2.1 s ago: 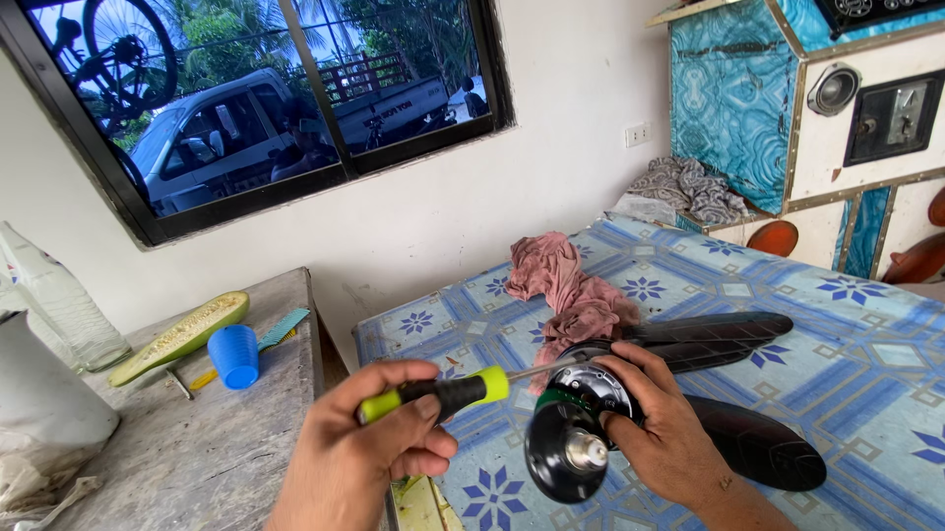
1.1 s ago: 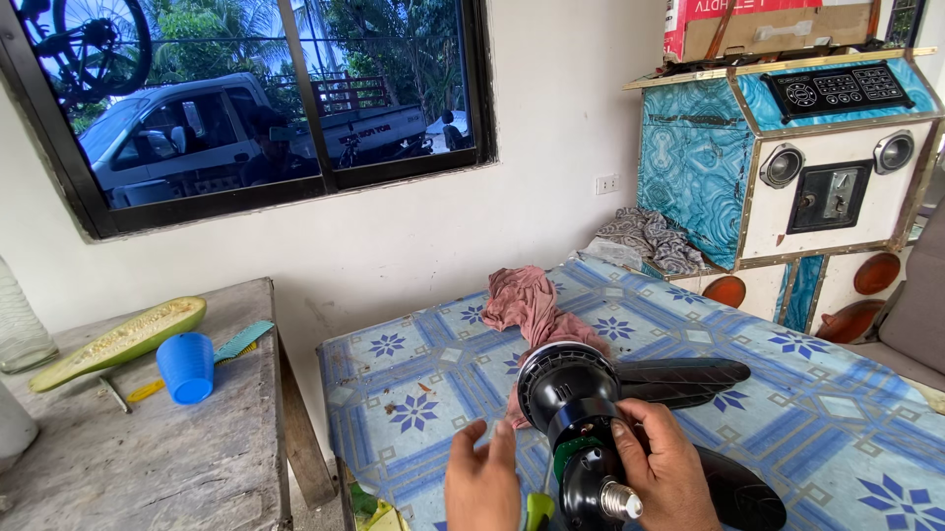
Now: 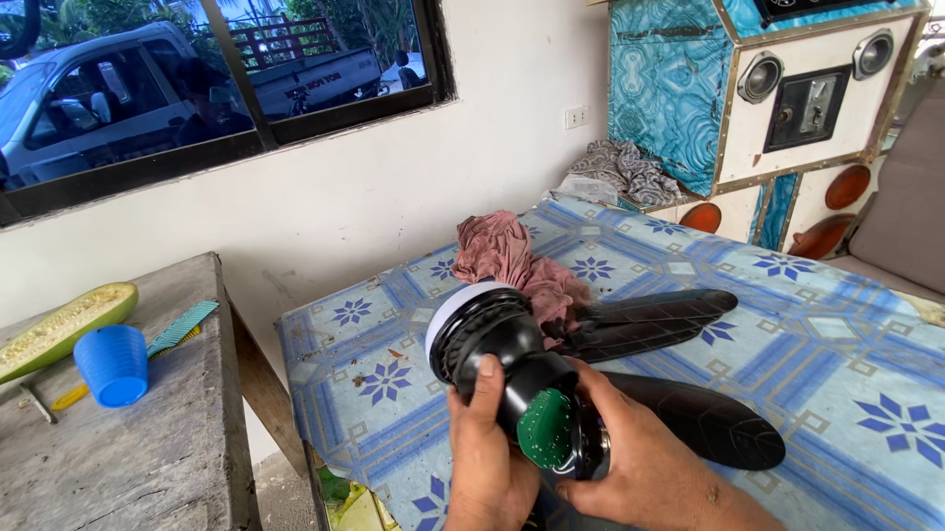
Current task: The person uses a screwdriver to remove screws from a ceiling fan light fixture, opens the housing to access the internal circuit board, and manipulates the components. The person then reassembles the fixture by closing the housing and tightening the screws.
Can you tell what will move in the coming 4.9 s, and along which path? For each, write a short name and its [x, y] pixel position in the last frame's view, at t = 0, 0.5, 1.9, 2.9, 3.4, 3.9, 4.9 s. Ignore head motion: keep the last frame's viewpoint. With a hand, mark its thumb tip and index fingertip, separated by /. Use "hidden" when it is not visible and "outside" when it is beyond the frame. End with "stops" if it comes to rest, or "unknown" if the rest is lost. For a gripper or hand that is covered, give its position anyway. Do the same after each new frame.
black fan light fixture with white dome: [499, 354] [513, 358] [519, 361] [525, 365] [526, 373] [522, 370] [537, 371]
black cap with metal screw base: [589, 442] [588, 438] [588, 458] [590, 481] [595, 495] [592, 494] [612, 498]
round green circuit board: [546, 428] [554, 435] [587, 437] [566, 428] [560, 437] [581, 457] [613, 463]
left hand: [486, 357]/[488, 347] [509, 365]/[488, 361] [556, 377]/[481, 342] [504, 357]/[539, 370] [474, 347]/[531, 359] [508, 349]/[464, 368] [505, 348]/[471, 366]
right hand: [566, 491]/[556, 356] [536, 478]/[578, 366] [603, 401]/[582, 364] [590, 395]/[568, 363] [586, 394]/[566, 369] [571, 413]/[564, 371] [595, 403]/[579, 375]

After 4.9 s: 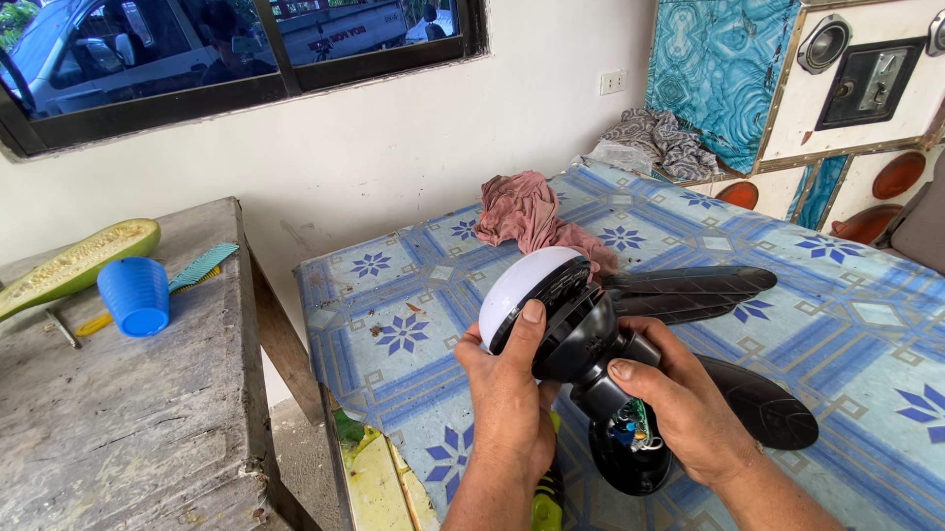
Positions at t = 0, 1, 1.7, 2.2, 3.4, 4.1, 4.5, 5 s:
black cap with metal screw base: [632, 457] [645, 461] [645, 467] [646, 477] [611, 438] hidden hidden hidden
round green circuit board: [635, 423] [637, 409] [630, 405] [628, 410] hidden hidden hidden hidden
left hand: [532, 300]/[492, 320] [513, 302]/[501, 305] [502, 305]/[539, 311] [497, 305]/[547, 315] [601, 360]/[485, 274] [562, 340]/[485, 283] [578, 349]/[479, 285] [599, 366]/[471, 277]
right hand: [621, 362]/[604, 336] [626, 321]/[587, 349] [642, 314]/[590, 360] [637, 321]/[584, 366] [623, 391]/[611, 324] [617, 418]/[601, 317] [601, 415]/[615, 299] [599, 411]/[634, 294]

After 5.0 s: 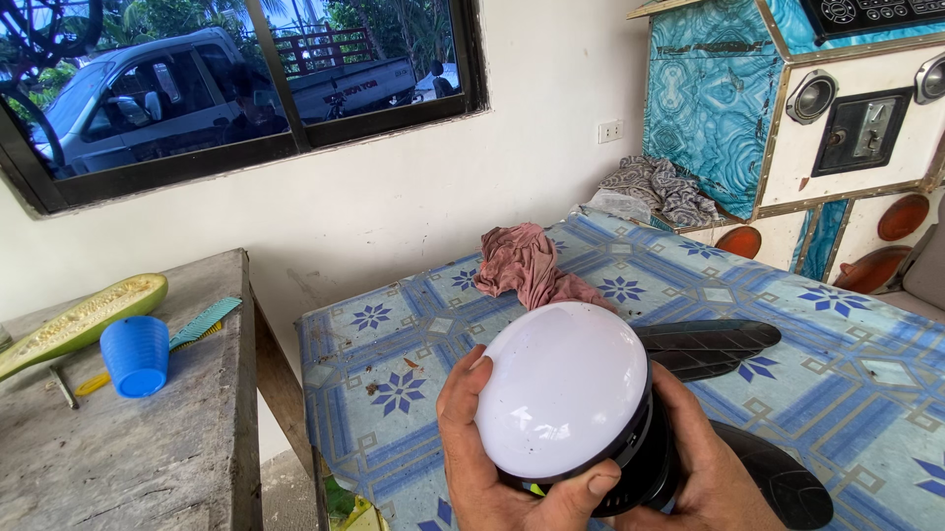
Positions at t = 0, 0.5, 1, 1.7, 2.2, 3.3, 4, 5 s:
black fan light fixture with white dome: [579, 410] [569, 404] [570, 399] [571, 406] [573, 406] [575, 406] [587, 415] [558, 394]
left hand: [609, 462]/[474, 356] [557, 423]/[480, 360] [551, 399]/[479, 357] [561, 433]/[493, 346] [564, 426]/[483, 350] [524, 434]/[488, 342] [541, 445]/[491, 342] [532, 416]/[446, 347]
right hand: [611, 494]/[643, 362] [609, 489]/[631, 370] [607, 484]/[631, 365] [610, 485]/[634, 368] [595, 471]/[648, 360] [651, 445]/[664, 365] [682, 452]/[659, 377] [657, 459]/[638, 380]

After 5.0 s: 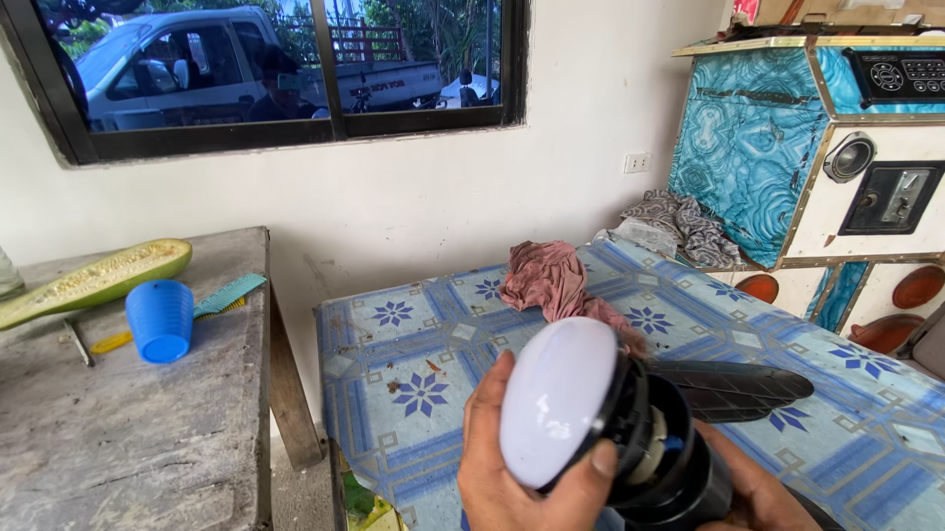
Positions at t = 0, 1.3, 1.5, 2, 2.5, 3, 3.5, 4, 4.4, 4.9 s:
black fan light fixture with white dome: [605, 420] [566, 437] [563, 435] [554, 421] [529, 414] [531, 408] [549, 412] [526, 408] [537, 412] [557, 412]
black cap with metal screw base: hidden outside outside [698, 516] [657, 491] [664, 508] [678, 467] [666, 469] [695, 434] hidden
round green circuit board: hidden [660, 476] [654, 496] [654, 457] [592, 468] [614, 433] [594, 436] [592, 435] [624, 458] hidden
left hand: [604, 441]/[505, 357] [509, 393]/[557, 395] [506, 390]/[555, 393] [497, 383]/[546, 395] [461, 394]/[521, 373] [461, 382]/[519, 379] [474, 385]/[550, 386] [453, 387]/[513, 378] [466, 383]/[525, 378] [489, 385]/[513, 381]
right hand: [697, 501]/[674, 416] [692, 516]/[677, 456] [674, 525]/[667, 474] [668, 510]/[665, 432] outside/[605, 529] [637, 473]/[638, 429] [626, 503]/[623, 431] [638, 450]/[664, 430] [693, 510]/[669, 435] [606, 485]/[642, 412]

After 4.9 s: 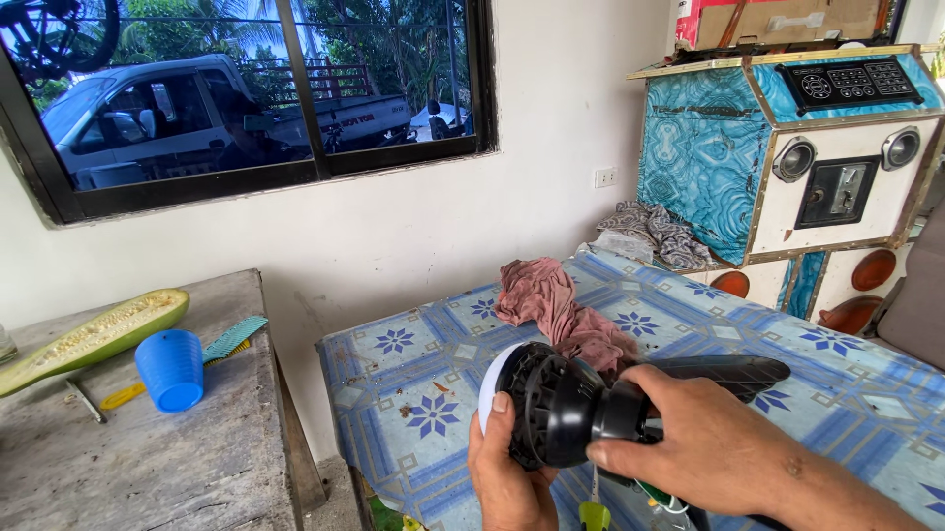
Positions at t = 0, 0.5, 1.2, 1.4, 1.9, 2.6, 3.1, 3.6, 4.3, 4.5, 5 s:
black fan light fixture with white dome: [558, 409] [592, 400] [612, 412] [619, 408] [598, 415] [587, 397] [634, 426] [639, 452] [642, 442] stops
black cap with metal screw base: hidden hidden hidden hidden hidden hidden hidden [723, 360] [676, 353] [660, 341] [644, 338]
left hand: [495, 390]/[514, 386] [605, 413]/[508, 364] [636, 440]/[534, 364] [663, 461]/[546, 359] [617, 442]/[523, 363] [548, 396]/[526, 362] [597, 410]/[596, 407] [686, 524]/[598, 387] [674, 492]/[612, 387] stops
right hand: [610, 466]/[633, 400] [648, 473]/[637, 372] [643, 383]/[635, 393] [651, 400]/[655, 395] [632, 390]/[642, 392] [634, 441]/[652, 336] [696, 473]/[647, 332] [688, 495]/[592, 399] [669, 386]/[633, 322] [650, 356]/[622, 309] [642, 349]/[613, 309]

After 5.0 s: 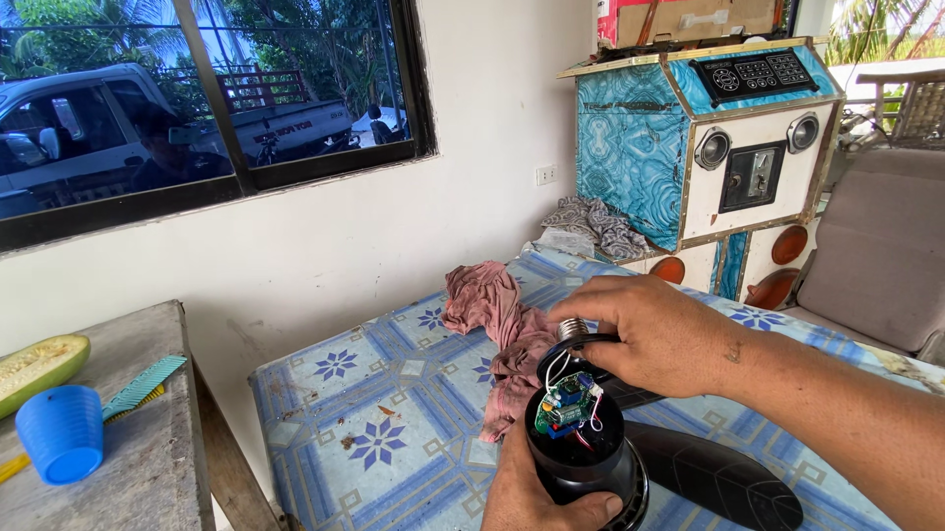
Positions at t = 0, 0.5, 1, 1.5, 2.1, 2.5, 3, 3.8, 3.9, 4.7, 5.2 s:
black fan light fixture with white dome: [582, 450] [582, 449] [583, 453] [586, 451] [592, 440] [592, 435] [593, 433] [596, 435] hidden hidden hidden
black cap with metal screw base: [577, 347] [578, 347] [574, 343] [591, 351] [591, 367] [649, 393] [658, 418] [588, 363] [569, 362] [562, 360] [549, 359]
round green circuit board: [567, 404] [567, 402] [562, 399] [573, 405] [592, 426] [607, 433] [601, 439] [598, 410] hidden hidden hidden
left hand: [614, 504]/[558, 399] [608, 503]/[558, 397] [616, 501]/[560, 404] [605, 487]/[545, 398] [576, 457]/[538, 401] [565, 444]/[539, 403] [565, 445]/[537, 403] [576, 447]/[540, 400] unknown
right hand: [575, 359]/[546, 319] [578, 365]/[549, 318] [558, 347]/[554, 304] [597, 364]/[603, 314] [627, 351]/[611, 347] [675, 428]/[671, 374] [653, 408]/[653, 395] [575, 321]/[578, 341] [556, 301]/[557, 321] [537, 384]/[515, 314] [546, 356]/[571, 337]

